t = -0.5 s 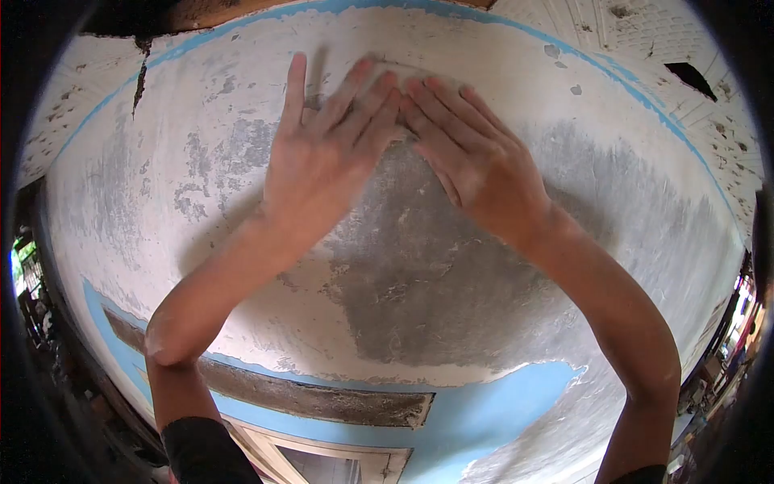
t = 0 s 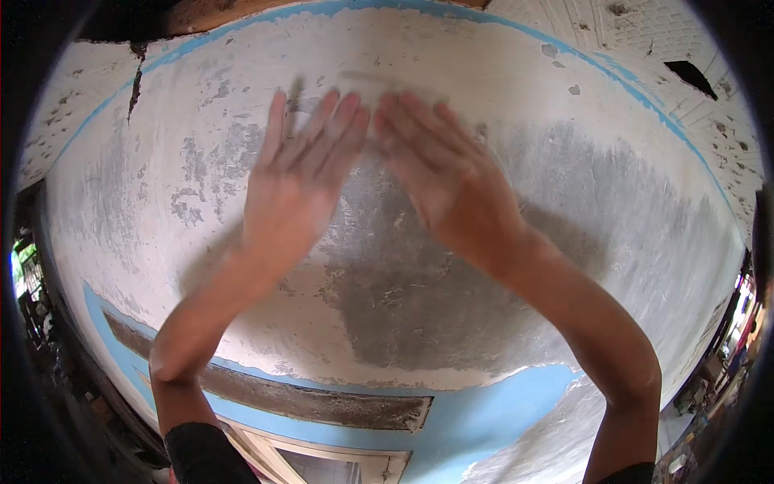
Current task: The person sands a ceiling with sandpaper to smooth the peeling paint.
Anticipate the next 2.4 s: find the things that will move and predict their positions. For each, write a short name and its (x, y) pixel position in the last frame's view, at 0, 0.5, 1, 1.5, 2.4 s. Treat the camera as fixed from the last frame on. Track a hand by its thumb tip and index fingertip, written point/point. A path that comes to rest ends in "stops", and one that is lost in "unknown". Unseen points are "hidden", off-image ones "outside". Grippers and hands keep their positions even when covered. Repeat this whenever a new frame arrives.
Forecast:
pale sandpaper sheet: (385, 115) (363, 217) (343, 163) (354, 168) (364, 278)
left hand: (335, 161)/(356, 124) (314, 247)/(337, 212) (305, 206)/(321, 167) (315, 208)/(336, 169) (329, 298)/(350, 271)
right hand: (403, 170)/(389, 130) (383, 255)/(368, 217) (363, 206)/(349, 167) (378, 213)/(363, 173) (384, 309)/(365, 282)

